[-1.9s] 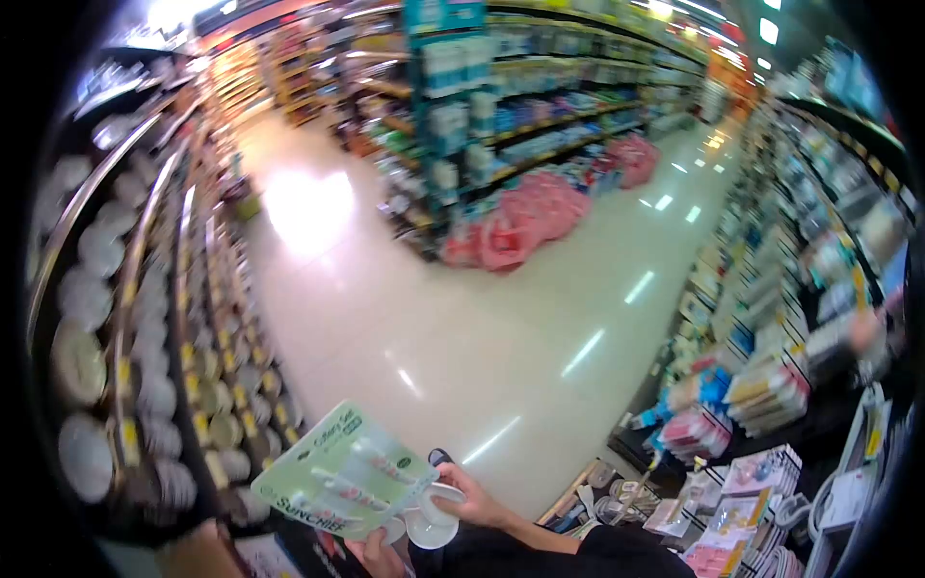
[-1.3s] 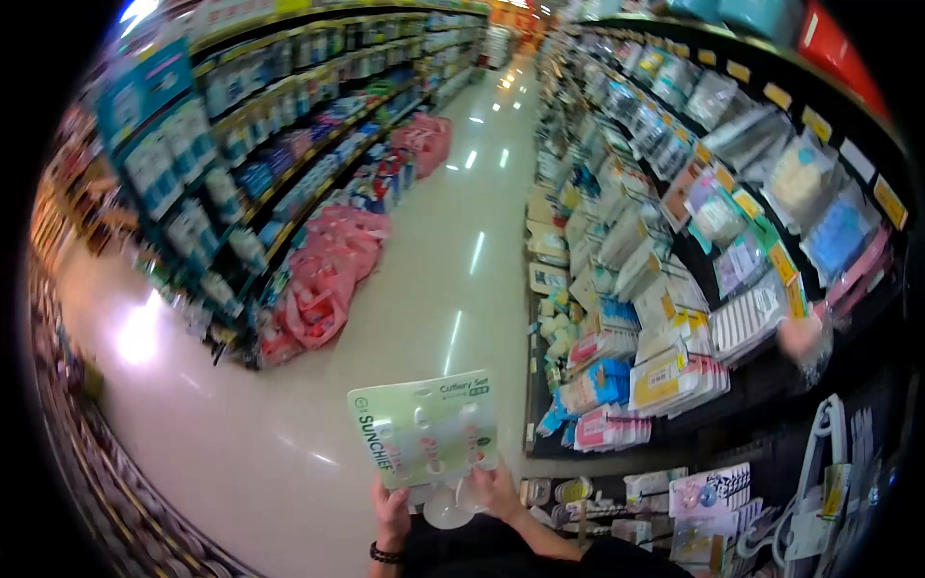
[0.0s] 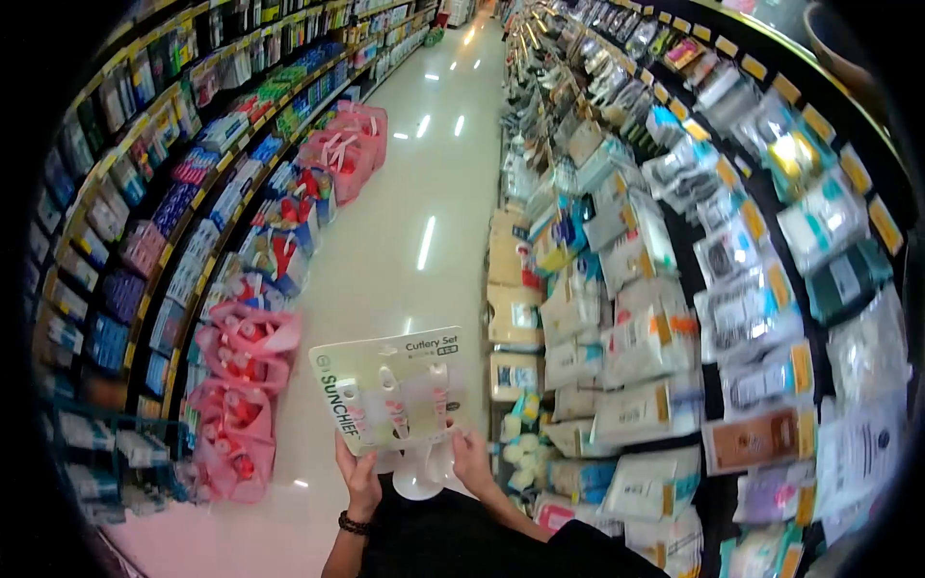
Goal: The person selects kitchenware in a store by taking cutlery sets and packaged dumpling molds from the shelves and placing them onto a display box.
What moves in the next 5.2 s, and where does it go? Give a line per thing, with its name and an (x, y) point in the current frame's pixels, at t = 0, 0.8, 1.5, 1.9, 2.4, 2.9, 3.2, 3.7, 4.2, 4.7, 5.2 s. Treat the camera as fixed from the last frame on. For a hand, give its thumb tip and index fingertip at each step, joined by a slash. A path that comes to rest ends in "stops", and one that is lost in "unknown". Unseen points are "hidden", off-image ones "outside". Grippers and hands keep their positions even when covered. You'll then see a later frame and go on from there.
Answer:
green carded white spoon cutlery set: (393, 402) (465, 138) (481, 84) (505, 67) (522, 67) (531, 63) (539, 66) (541, 70) (545, 69) (552, 78) (549, 79)
left hand: (372, 450)/(356, 414) (449, 147)/(442, 141) (470, 86)/(466, 85) (494, 64)/(489, 63) (508, 59)/(505, 57) (511, 60)/(512, 61) (516, 63)/(518, 65) (522, 66)/(524, 68) (527, 65)/(530, 67) (535, 72)/(538, 75) (516, 76)/(518, 80)
right hand: (447, 431)/(443, 416) (486, 163)/(483, 162) (498, 91)/(496, 93) (516, 75)/(510, 77) (524, 78)/(522, 80) (532, 65)/(531, 68) (536, 65)/(536, 67) (538, 68)/(537, 69) (541, 67)/(541, 69) (535, 70)/(539, 74) (521, 78)/(526, 81)

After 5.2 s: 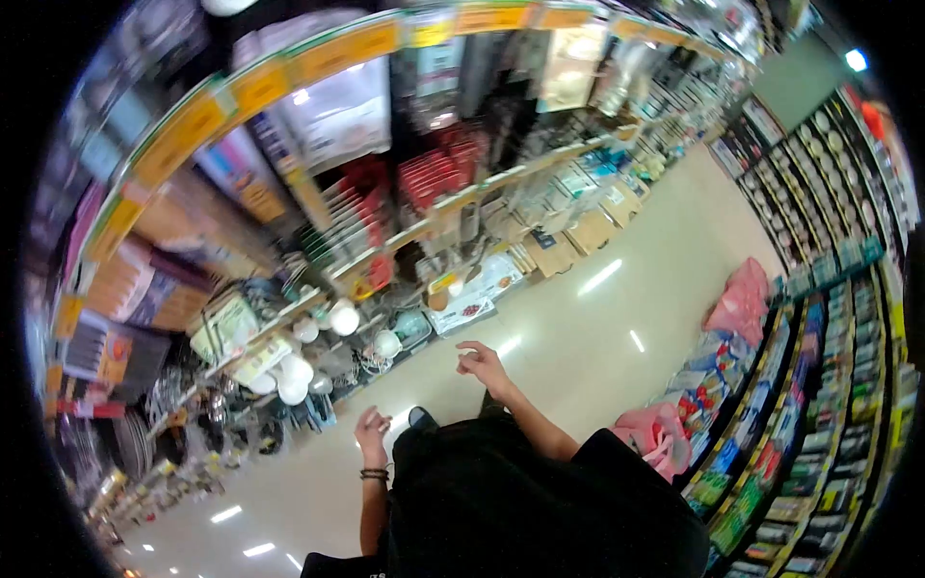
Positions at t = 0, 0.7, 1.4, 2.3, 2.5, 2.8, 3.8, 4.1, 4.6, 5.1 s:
cream dumpling mold pack: (572, 65) (572, 65) (572, 65) (681, 162) (705, 188) (739, 204) (775, 189) (778, 176) (776, 164) (781, 152)
left hand: (381, 418)/(376, 407) (540, 300)/(538, 284) (576, 107)/(552, 86) (677, 218)/(664, 203) (706, 220)/(689, 203) (723, 203)/(716, 201) (766, 180)/(764, 185) (770, 168)/(769, 173) (768, 156)/(767, 161) (776, 146)/(775, 149)
right hand: (464, 362)/(459, 345) (587, 302)/(581, 292) (601, 111)/(602, 91) (703, 181)/(688, 169) (709, 202)/(699, 196) (744, 217)/(739, 214) (779, 201)/(774, 197) (781, 186)/(776, 183) (779, 173)/(775, 171) (784, 161)/(781, 159)

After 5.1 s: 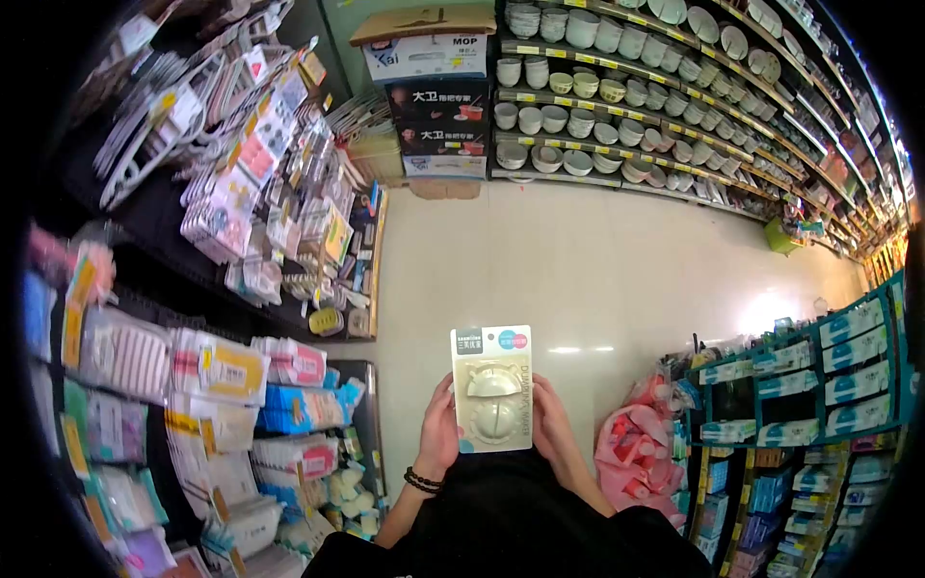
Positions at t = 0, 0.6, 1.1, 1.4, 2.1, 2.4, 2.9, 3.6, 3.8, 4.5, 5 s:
cream dumpling mold pack: (493, 389) (507, 150) (482, 80) (472, 40) outside (446, 1) hidden hidden hidden hidden hidden
left hand: (450, 392)/(462, 374) (477, 151)/(482, 150) (459, 83)/(464, 85) (451, 43)/(451, 47) (450, 10)/(447, 4) (449, 15)/(442, 9) (439, 88)/(427, 92) (514, 199)/(509, 211) (521, 275)/(518, 290) (524, 541)/(530, 554) outside
right hand: (536, 384)/(521, 378) (538, 160)/(526, 159) (508, 88)/(498, 91) (493, 46)/(487, 48) (468, 6)/outside (453, 3)/(451, 1) (409, 62)/(403, 63) (473, 192)/(477, 199) (487, 285)/(497, 290) (472, 551)/(484, 553) outside

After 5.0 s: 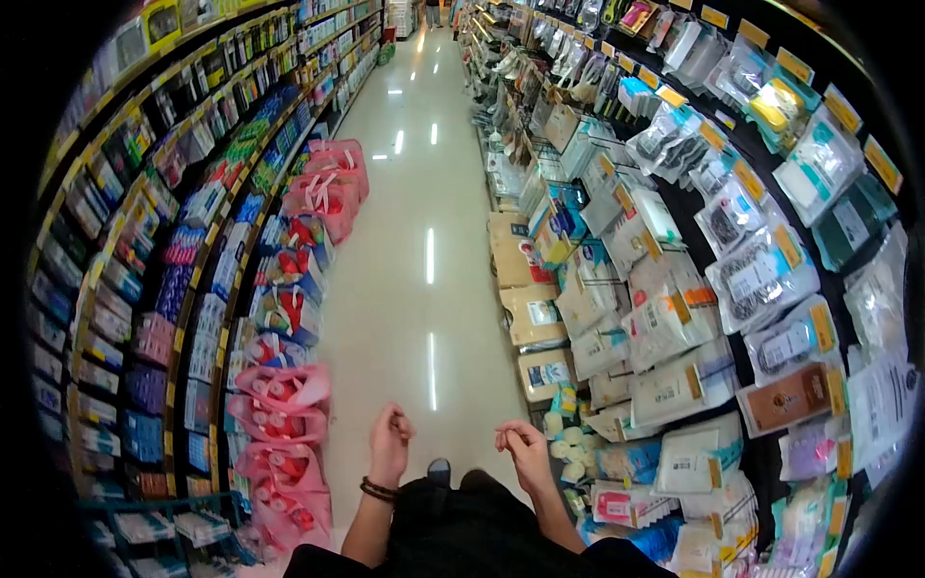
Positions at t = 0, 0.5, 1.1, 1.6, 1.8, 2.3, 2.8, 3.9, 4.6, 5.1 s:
white dumpling mold pack: hidden hidden (557, 43) (557, 43) (557, 43) (557, 43) (557, 43) (530, 41) (467, 58) (426, 80)
left hand: (393, 407)/(399, 414) (466, 289)/(462, 280) (403, 167)/(409, 171) (453, 123)/(446, 123) (455, 85)/(451, 87) (471, 61)/(470, 63) (524, 48)/(525, 48) (515, 43)/(519, 45) (475, 57)/(473, 60) (441, 86)/(436, 92)
right hand: (506, 431)/(497, 432) (497, 276)/(491, 276) (513, 165)/(509, 163) (510, 118)/(506, 117) (507, 103)/(503, 102) (518, 65)/(519, 64) (545, 49)/(552, 52) (512, 49)/(517, 56) (455, 69)/(462, 76) (408, 91)/(418, 97)

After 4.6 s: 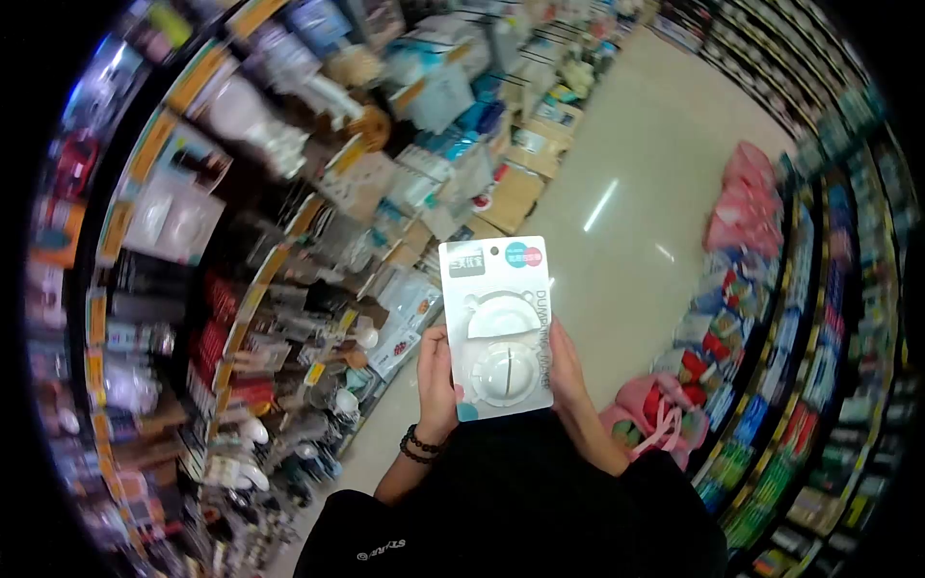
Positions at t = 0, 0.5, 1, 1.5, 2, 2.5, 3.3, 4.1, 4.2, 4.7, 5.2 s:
white dumpling mold pack: (499, 328) (689, 254) (746, 170) (757, 127) (756, 73) (736, 29) (726, 7) outside outside outside outside
left hand: (441, 341)/(457, 333) (653, 231)/(660, 233) (728, 157)/(723, 161) (748, 127)/(741, 118) (750, 78)/(741, 70) (731, 36)/(723, 31) (723, 11)/(717, 8) outside outside outside outside
right hand: (550, 322)/(531, 305) (704, 277)/(684, 260) (755, 201)/(740, 190) (758, 137)/(753, 138) (757, 82)/(754, 83) (737, 39)/(737, 42) (727, 13)/(727, 15) outside outside outside outside

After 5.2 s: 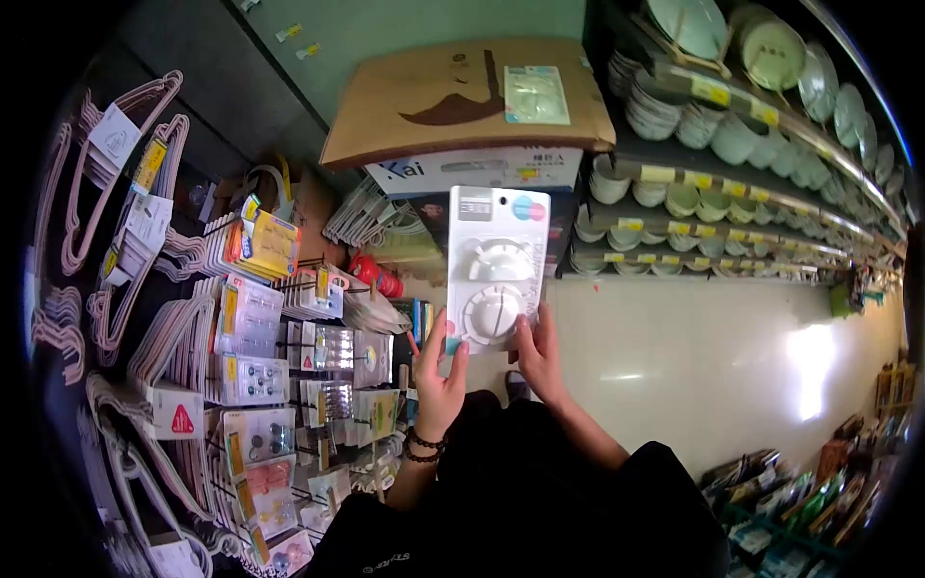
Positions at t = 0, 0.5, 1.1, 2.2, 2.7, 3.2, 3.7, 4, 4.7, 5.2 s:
white dumpling mold pack: (496, 270) (471, 100) (491, 88) hidden hidden hidden hidden hidden hidden hidden
left hand: (462, 346)/(445, 315) (453, 141)/(445, 123) (473, 124)/(478, 94) outside outside outside outside outside unknown
right hand: (517, 320)/(518, 303) (487, 137)/(505, 113) (507, 120)/(516, 105) outside outside outside outside outside outside unknown

